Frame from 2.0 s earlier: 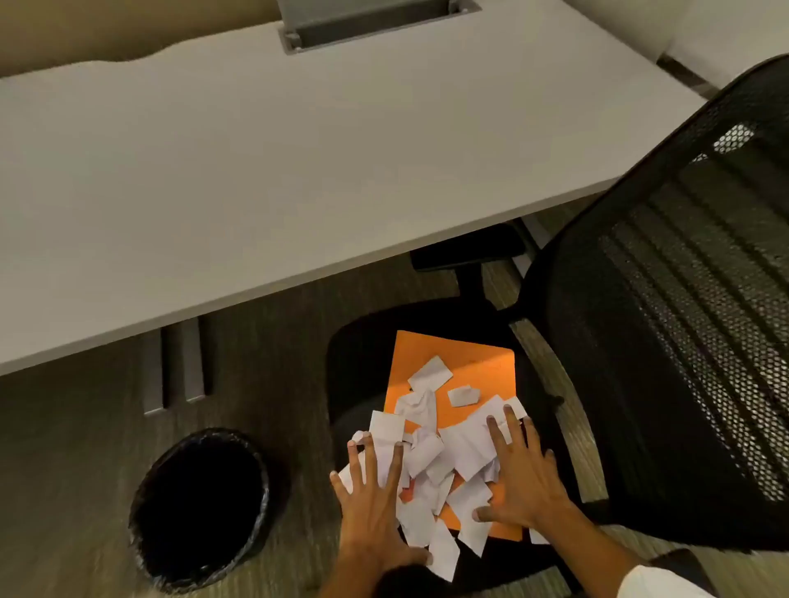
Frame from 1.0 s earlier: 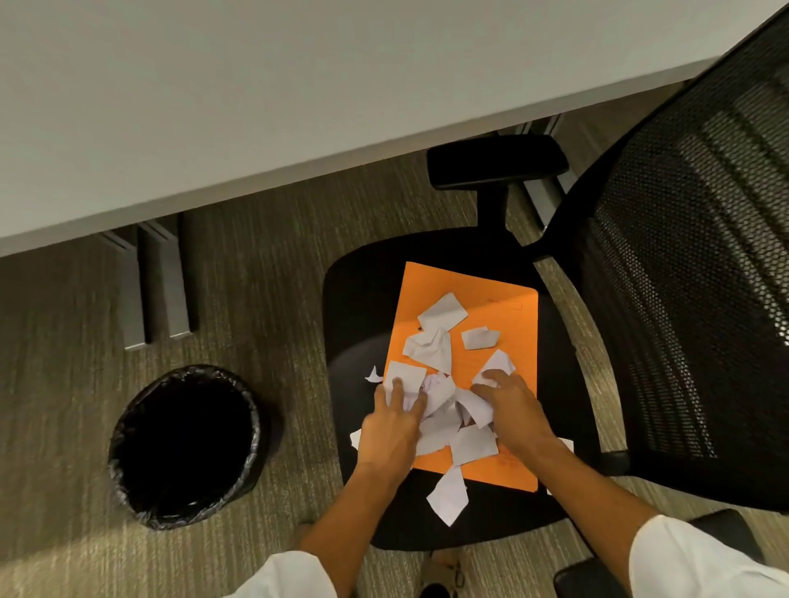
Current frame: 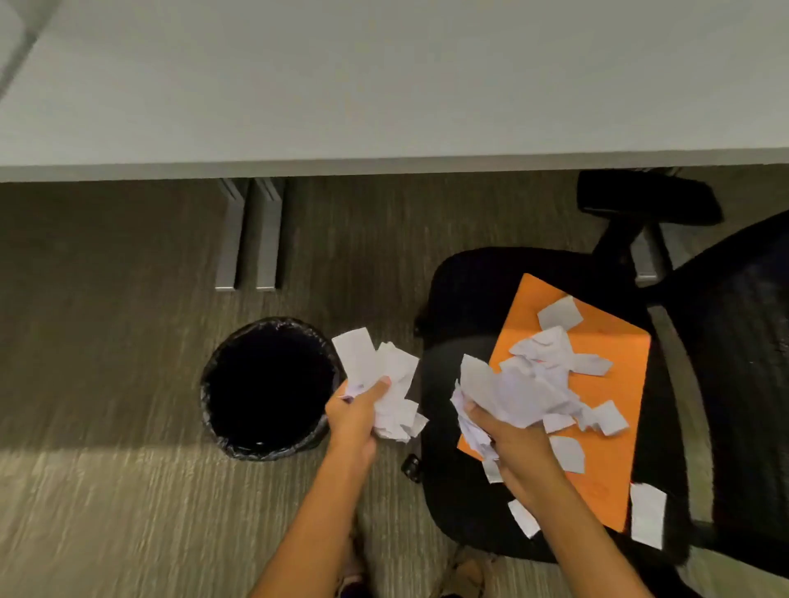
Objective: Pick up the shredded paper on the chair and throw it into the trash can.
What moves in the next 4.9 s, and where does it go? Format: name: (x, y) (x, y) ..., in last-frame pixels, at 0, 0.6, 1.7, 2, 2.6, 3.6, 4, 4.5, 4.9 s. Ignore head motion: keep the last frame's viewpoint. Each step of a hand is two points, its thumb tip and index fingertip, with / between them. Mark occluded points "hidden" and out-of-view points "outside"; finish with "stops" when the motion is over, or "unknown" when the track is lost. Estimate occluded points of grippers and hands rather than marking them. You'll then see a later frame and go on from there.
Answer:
bunch of white paper scraps: (380, 382) (238, 388) (294, 390) stops
bunch of white paper scraps: (505, 401) (269, 360) hidden hidden hidden hidden hidden hidden hidden
small bunch of white paper scraps: hidden (490, 425) (490, 425) (490, 425) (490, 425) (474, 421) (499, 436) (474, 415) (477, 412)
bunch of white paper scraps: hidden hidden hidden hidden (628, 497) (554, 456) (536, 454) (512, 511) (519, 479)
left hand: (386, 384)/(374, 373) (224, 384)/(212, 379) (449, 408)/(416, 328) (510, 466)/(512, 358) (521, 488)/(513, 379) (469, 460)/(487, 452) (501, 428)/(513, 418) (461, 426)/(466, 423) (456, 417)/(462, 418)
right hand: (460, 403)/(474, 398) (250, 376)/(263, 362) (454, 352)/(478, 327) (548, 401)/(582, 363) (624, 527)/(645, 480) (574, 449)/(582, 435) (547, 446)/(559, 427) (523, 500)/(525, 496) (526, 470)/(543, 454)

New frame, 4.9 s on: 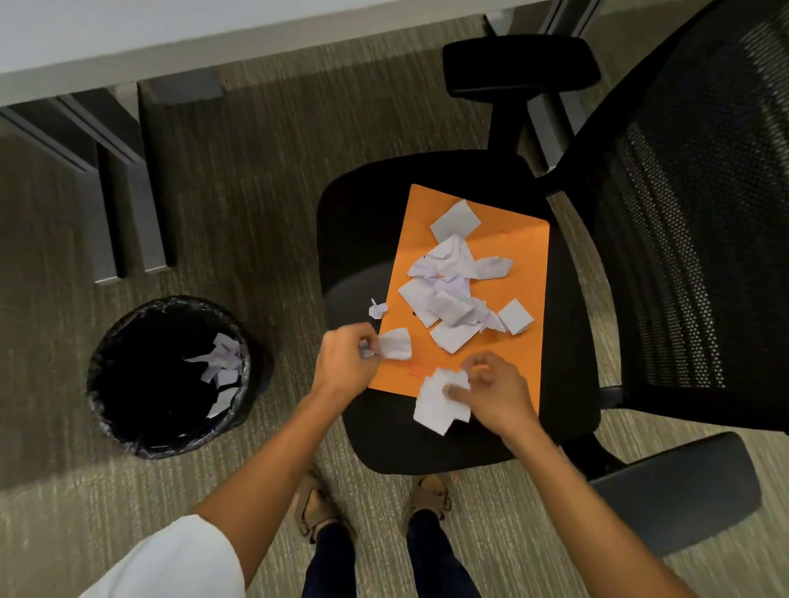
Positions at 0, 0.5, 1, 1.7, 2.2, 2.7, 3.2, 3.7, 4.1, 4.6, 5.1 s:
small bunch of white paper scraps: (391, 345) (392, 319) (396, 314) (379, 314) (357, 320) (188, 356) (112, 393) (146, 388) hidden hidden hidden
bunch of white paper scraps: (441, 401) (443, 318) (441, 331) (476, 329) (453, 319) (313, 328) (244, 354) (219, 370) stops
small bunch of white paper scraps: hidden hidden hidden hidden (525, 316) (525, 316) (525, 316) (525, 316) (525, 316) (516, 318) (506, 319)
left hand: (370, 356)/(374, 356) (388, 328)/(373, 289) (390, 318)/(380, 312) (364, 332)/(366, 326) (358, 334)/(352, 342) (201, 362)/(197, 363) (128, 398)/(122, 403) (117, 375)/(130, 399) (274, 336)/(257, 341) (425, 303)/(410, 283) (461, 308)/(444, 257)
right hand: (444, 390)/(459, 371) (439, 331)/(458, 264) (450, 320)/(445, 302) (463, 323)/(477, 305) (419, 322)/(425, 306) (243, 343)/(258, 326) (151, 374)/(163, 357) (181, 327)/(216, 349) (300, 284)/(299, 309) (470, 268)/(462, 278) (495, 316)/(533, 304)

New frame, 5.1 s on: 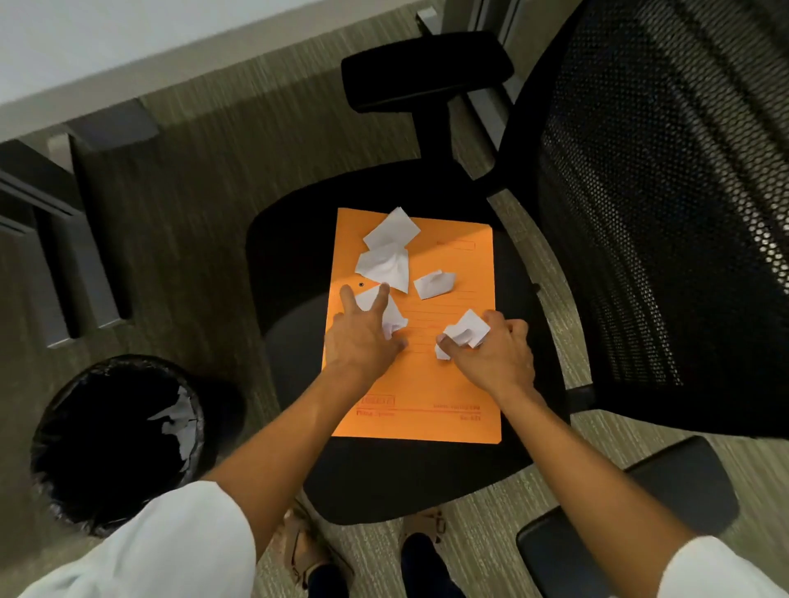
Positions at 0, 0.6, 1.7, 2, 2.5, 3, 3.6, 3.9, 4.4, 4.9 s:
wad of white paper scraps: (385, 311) (387, 350) (365, 324) (362, 316) (352, 310) (317, 335) (215, 391) (154, 429) (178, 430) (178, 430)
small bunch of white paper scraps: (462, 333) (453, 292) (399, 278) (401, 241) (395, 242) hidden hidden hidden hidden hidden
left hand: (404, 334)/(380, 281) (373, 332)/(379, 327) (351, 322)/(340, 318) (342, 313)/(330, 298) (333, 320)/(329, 306) (281, 337)/(288, 329) (157, 427)/(149, 413) (87, 465)/(93, 453) (19, 498)/(106, 482) (228, 420)/(225, 419)
right hand: (440, 338)/(482, 317) (442, 293)/(456, 278) (395, 281)/(402, 248) (392, 246)/(400, 237) (384, 248)/(392, 248) (285, 346)/(297, 307) (123, 388)/(182, 350) (90, 412)/(142, 378) (97, 405)/(150, 377) (267, 332)/(297, 317)

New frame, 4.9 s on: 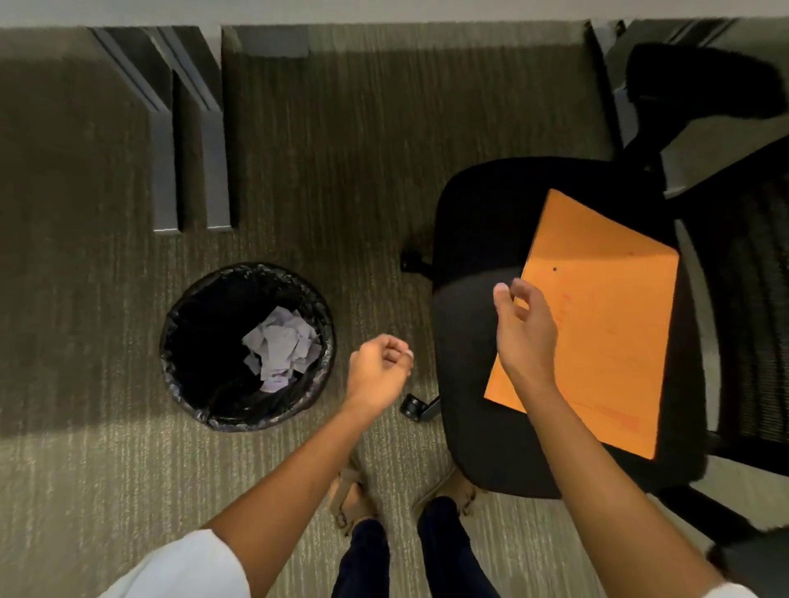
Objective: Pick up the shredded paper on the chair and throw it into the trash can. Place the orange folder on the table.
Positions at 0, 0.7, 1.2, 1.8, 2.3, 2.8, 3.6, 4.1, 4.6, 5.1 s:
orange folder: (589, 318) (592, 325) (676, 331) outside hidden hidden hidden hidden hidden hidden
left hand: (406, 357)/(410, 356) (526, 340)/(542, 329) (582, 350)/(605, 351) unknown
right hand: (503, 287)/(514, 281) (636, 373)/(657, 383) (762, 392)/(766, 393) outside unknown

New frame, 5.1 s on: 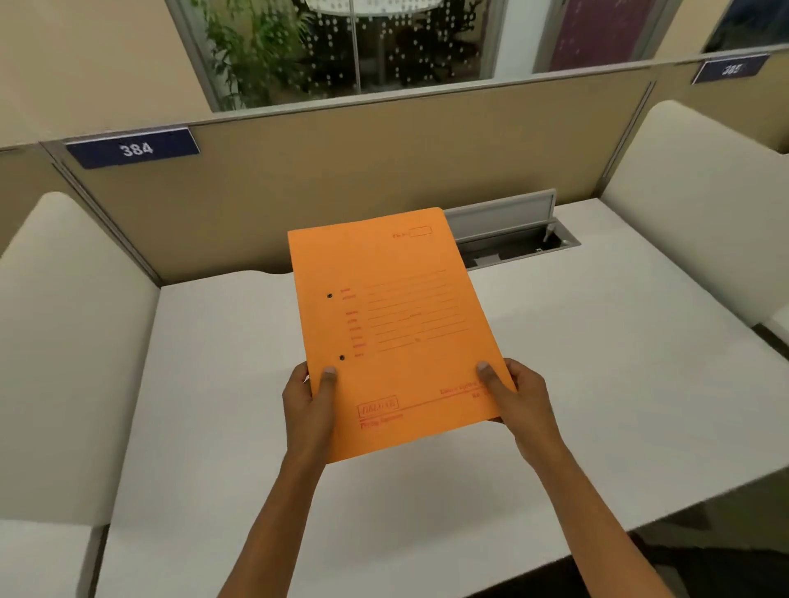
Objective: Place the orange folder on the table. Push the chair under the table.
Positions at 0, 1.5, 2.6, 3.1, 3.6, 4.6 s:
orange folder: (391, 328) (364, 291) (365, 290) (374, 290) stops
left hand: (326, 364)/(327, 358) (328, 326)/(323, 310) (351, 323)/(329, 309) (361, 306)/(334, 293) (416, 292)/(386, 268) outside
right hand: (481, 363)/(478, 371) (419, 315)/(428, 300) (412, 318)/(427, 309) (417, 313)/(432, 304) (460, 329)/(469, 317) outside

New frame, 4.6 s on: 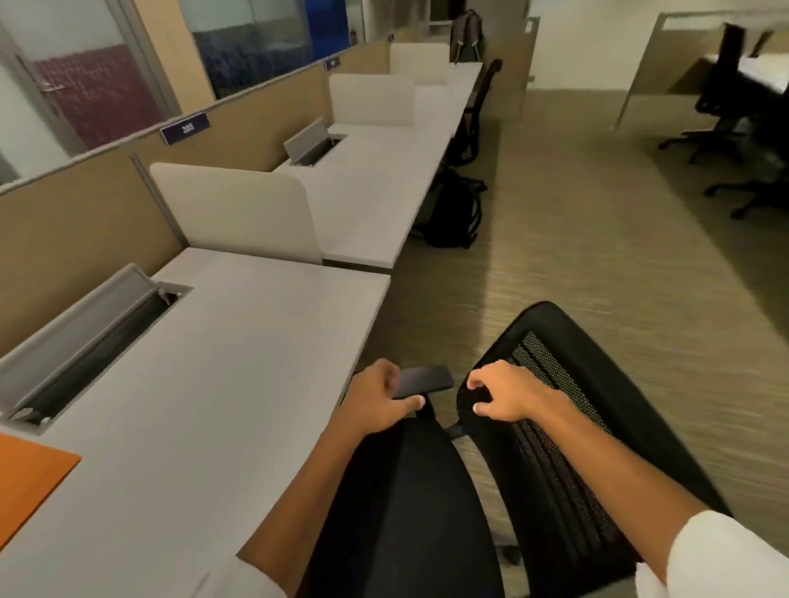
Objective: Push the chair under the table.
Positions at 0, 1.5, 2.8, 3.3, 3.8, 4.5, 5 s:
black mesh office chair: (487, 481) (554, 510) (594, 544) (622, 561) outside outside (627, 582)
left hand: (424, 398)/(400, 376) (750, 508)/(617, 458) outside/(639, 553) outside outside outside outside
right hand: (473, 407)/(469, 386) (686, 444)/(636, 428) (696, 526)/(646, 496) (745, 555)/(684, 526) outside/(720, 575) (770, 558)/(691, 500) (706, 533)/(631, 486)

